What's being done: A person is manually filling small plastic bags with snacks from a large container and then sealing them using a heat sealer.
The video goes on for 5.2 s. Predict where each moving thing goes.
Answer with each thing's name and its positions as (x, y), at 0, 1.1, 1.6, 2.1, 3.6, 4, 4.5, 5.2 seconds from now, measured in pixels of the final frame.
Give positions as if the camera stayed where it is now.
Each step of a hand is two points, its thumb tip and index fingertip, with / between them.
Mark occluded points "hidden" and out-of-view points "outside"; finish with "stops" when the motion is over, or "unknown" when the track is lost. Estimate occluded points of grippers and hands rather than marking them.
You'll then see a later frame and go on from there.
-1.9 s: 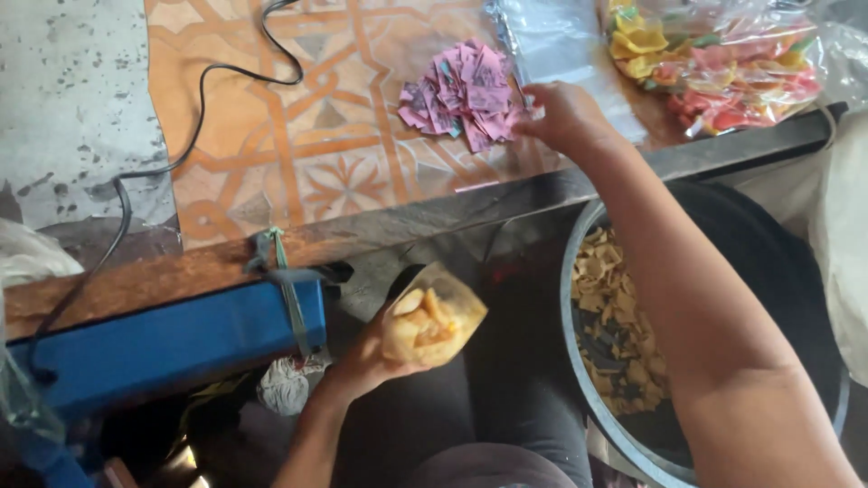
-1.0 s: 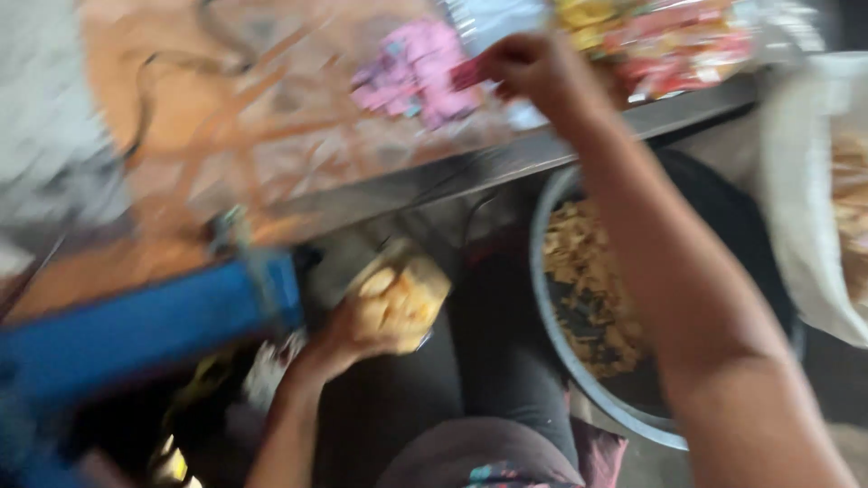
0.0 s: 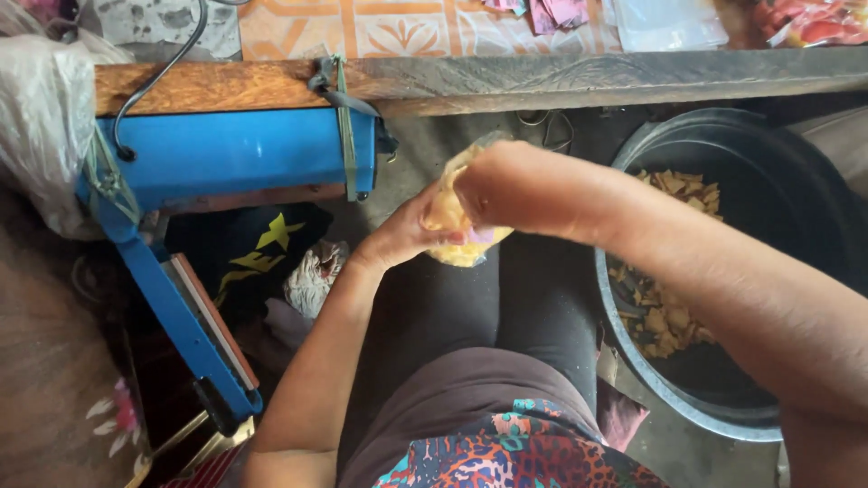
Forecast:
small clear bag filled with yellow snacks: (458, 220) (464, 214) (480, 225) (494, 231) (517, 260) stops
small pink paper label: (479, 236) (477, 222) (489, 240) (499, 244) hidden hidden hidden hidden
left hand: (476, 248)/(469, 172) (476, 242)/(458, 165) (456, 182)/(481, 145) (480, 183)/(500, 174) (516, 259)/(522, 262) (511, 258)/(521, 262) (511, 258)/(522, 264) (509, 253)/(520, 257)
right hand: (467, 221)/(472, 212) (495, 237)/(528, 111) (525, 200)/(517, 167) (540, 200)/(513, 190) (540, 191)/(520, 198) (536, 191)/(516, 198) (538, 190)/(516, 199) (530, 187)/(513, 195)

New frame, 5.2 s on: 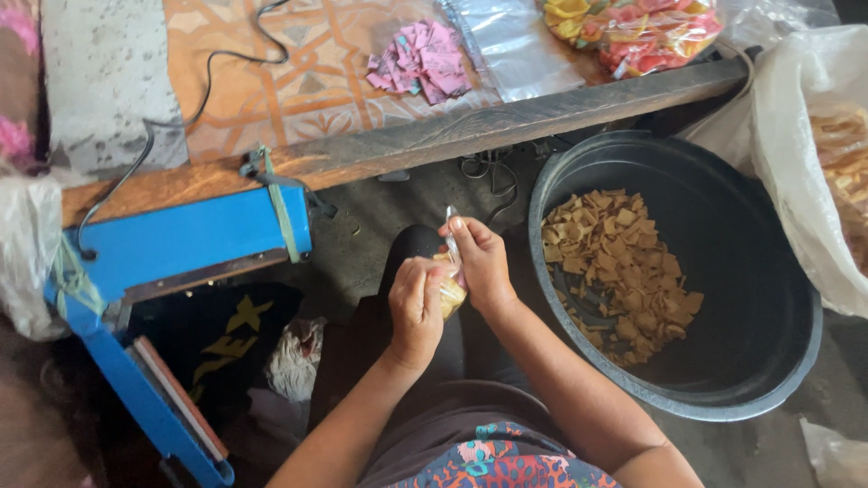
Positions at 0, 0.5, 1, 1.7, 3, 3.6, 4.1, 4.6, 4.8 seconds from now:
small clear bag filled with yellow snacks: (450, 279) (377, 286) (254, 326) (240, 293) (241, 294) (242, 296) (239, 299) (243, 317) (247, 310)
small pink paper label: hidden (384, 291) (262, 333) (244, 295) (242, 295) (245, 298) (241, 303) (240, 310) (240, 301)
blue heat sealer lever arm: (152, 407) (152, 407) (152, 407) (152, 407) (152, 407) (152, 407) (169, 394) (238, 291) (238, 285)
left hand: (435, 270)/(449, 274) (283, 274)/(319, 260) (165, 318)/(165, 314) (167, 275)/(142, 296) (164, 271)/(140, 287) (142, 286)/(253, 264) (120, 274)/(247, 257) (119, 283)/(243, 257) (157, 259)/(216, 229)
right hand: (453, 217)/(442, 227) (389, 223)/(388, 229) (281, 269)/(289, 269) (281, 242)/(286, 240) (285, 241)/(292, 235) (291, 243)/(295, 229) outside (333, 295)/(291, 232) (327, 291)/(295, 212)

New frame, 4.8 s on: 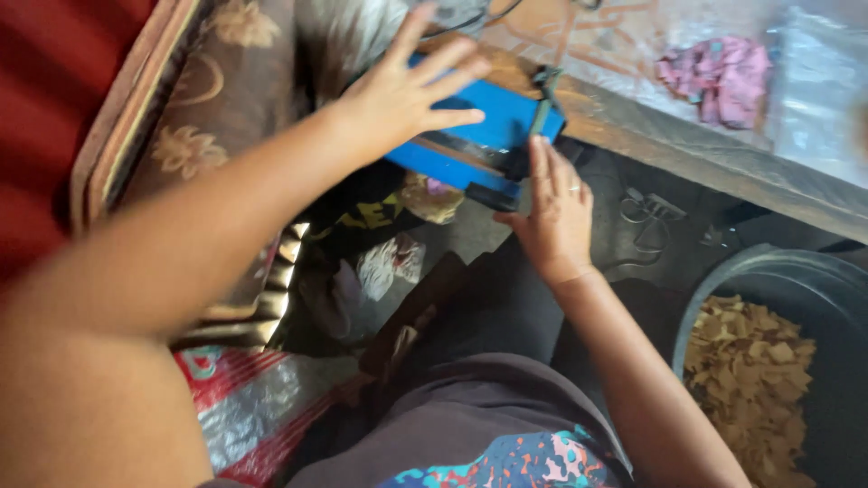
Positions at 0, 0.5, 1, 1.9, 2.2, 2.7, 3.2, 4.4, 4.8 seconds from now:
blue heat sealer lever arm: (448, 169) (428, 151) (431, 152) (421, 156) (434, 164) (434, 163) (433, 163) (383, 203) (383, 203)
left hand: (424, 110)/(479, 115) (395, 192)/(371, 155) (437, 183)/(435, 154) (446, 175)/(441, 153) (461, 179)/(444, 146) (456, 192)/(433, 149) (448, 194)/(427, 151) (444, 198)/(441, 167) (440, 202)/(434, 171)
right hand: (500, 222)/(537, 140) (493, 220)/(526, 136) (488, 221)/(525, 136) (493, 220)/(524, 135) (499, 222)/(528, 137) (498, 225)/(530, 136) (499, 222)/(529, 135) (391, 129)/(396, 96) (484, 163)/(475, 126)

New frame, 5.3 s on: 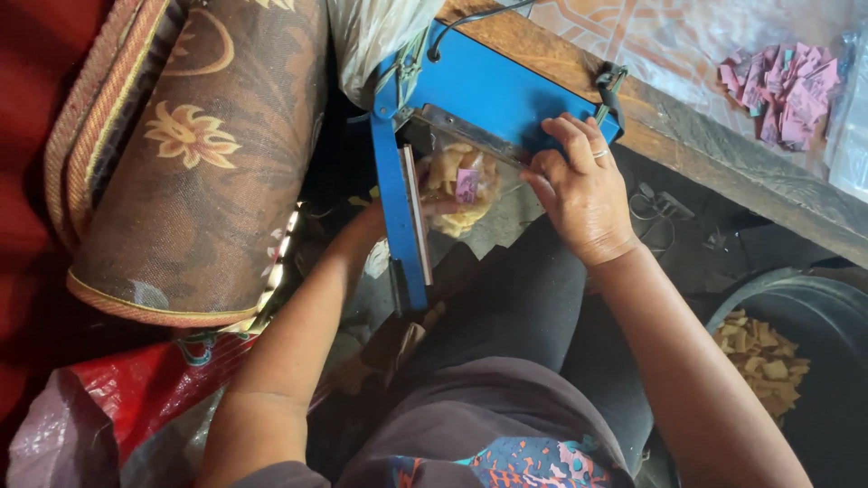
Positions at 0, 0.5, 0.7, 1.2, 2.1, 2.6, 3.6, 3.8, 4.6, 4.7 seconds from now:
small clear bag filled with yellow snacks: (464, 186) (463, 187) (462, 189) (537, 290) (611, 293) (708, 336) outside outside outside outside
small pink paper label: (467, 186) (467, 187) (465, 189) (544, 279) (647, 303) (801, 323) hidden hidden hidden hidden
left hand: (468, 209)/(462, 158) (469, 239)/(458, 195) (482, 253)/(470, 210) (527, 305)/(514, 265) (633, 235)/(644, 250) (760, 335)/(737, 286) (707, 234)/(694, 229) (662, 218)/(663, 214) outside outside
right hand: (517, 171)/(538, 165) (522, 170)/(542, 171) (523, 170)/(543, 172) (643, 273)/(618, 232) (702, 313)/(675, 280) (840, 379)/(774, 318) outside outside outside outside

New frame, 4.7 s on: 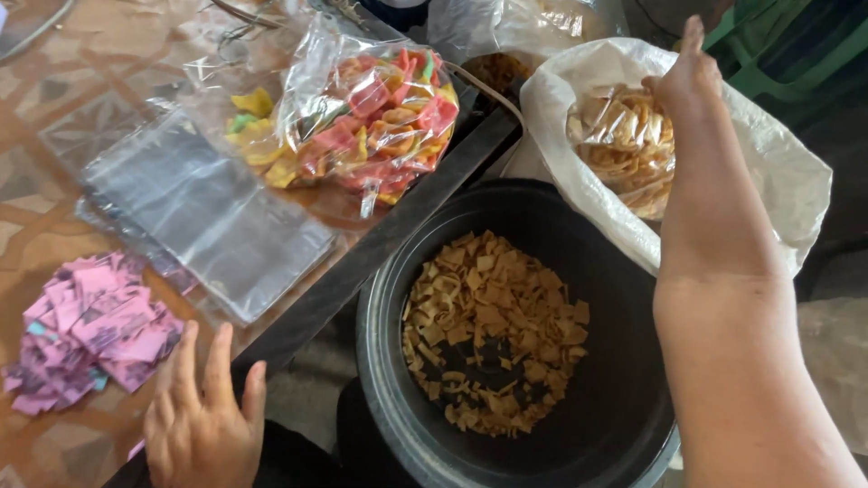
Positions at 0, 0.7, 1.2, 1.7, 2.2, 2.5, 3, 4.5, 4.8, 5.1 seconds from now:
small clear bag filled with yellow snacks: (621, 129) (617, 147) (614, 135) (623, 151) (623, 163) stops
large white sack of packed snacks: (674, 156) (661, 169) stops
left hand: (258, 361)/(220, 325) (251, 379)/(225, 334) (260, 355)/(236, 316) (258, 362)/(224, 320) (241, 287)/(253, 259) (274, 261)/(273, 229) (281, 263)/(276, 241) (283, 262)/(272, 261) stops
right hand: (647, 81)/(701, 19) (606, 157)/(604, 106) (647, 109)/(651, 98) (657, 204)/(653, 187) (500, 464)/(504, 448) outside/(463, 458) outside/(443, 452) (461, 472)/(456, 463) stops

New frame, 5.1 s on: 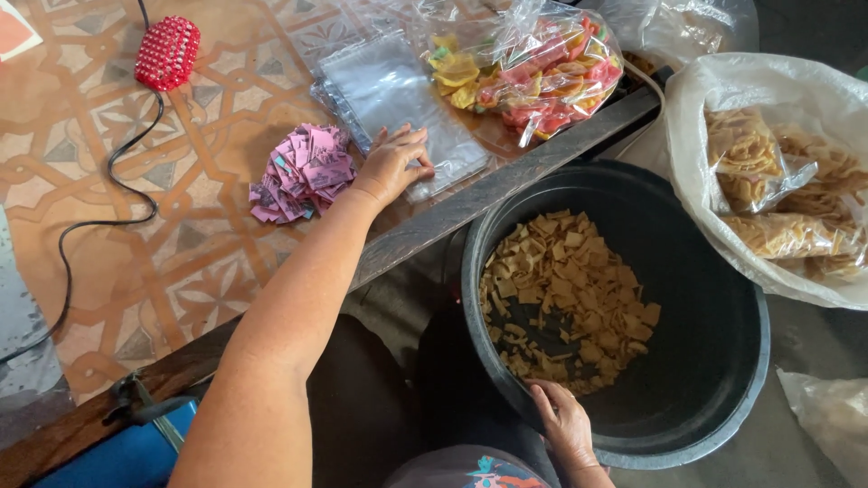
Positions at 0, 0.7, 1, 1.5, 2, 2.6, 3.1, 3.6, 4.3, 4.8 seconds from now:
empty clear plastic bag: (403, 115) (347, 24) (361, 26) (403, 32) (406, 34) (529, 218) (573, 401) (580, 423) (585, 437) (566, 442)
left hand: (429, 173)/(422, 171) (357, 73)/(360, 75) (392, 88)/(385, 79) (406, 89)/(399, 84) (409, 88)/(400, 83) (548, 249)/(540, 244) (551, 358)/(567, 372) (558, 406)/(558, 401) (559, 414)/(573, 407) (549, 386)/(529, 414)
right hand: (535, 388)/(527, 385) (533, 390)/(527, 388) (530, 390)/(521, 389) (535, 386)/(534, 387) (533, 385)/(536, 381) (565, 347)/(604, 314) (616, 366)/(613, 365) (593, 379)/(591, 381) (598, 376)/(597, 384) (589, 375)/(585, 383)

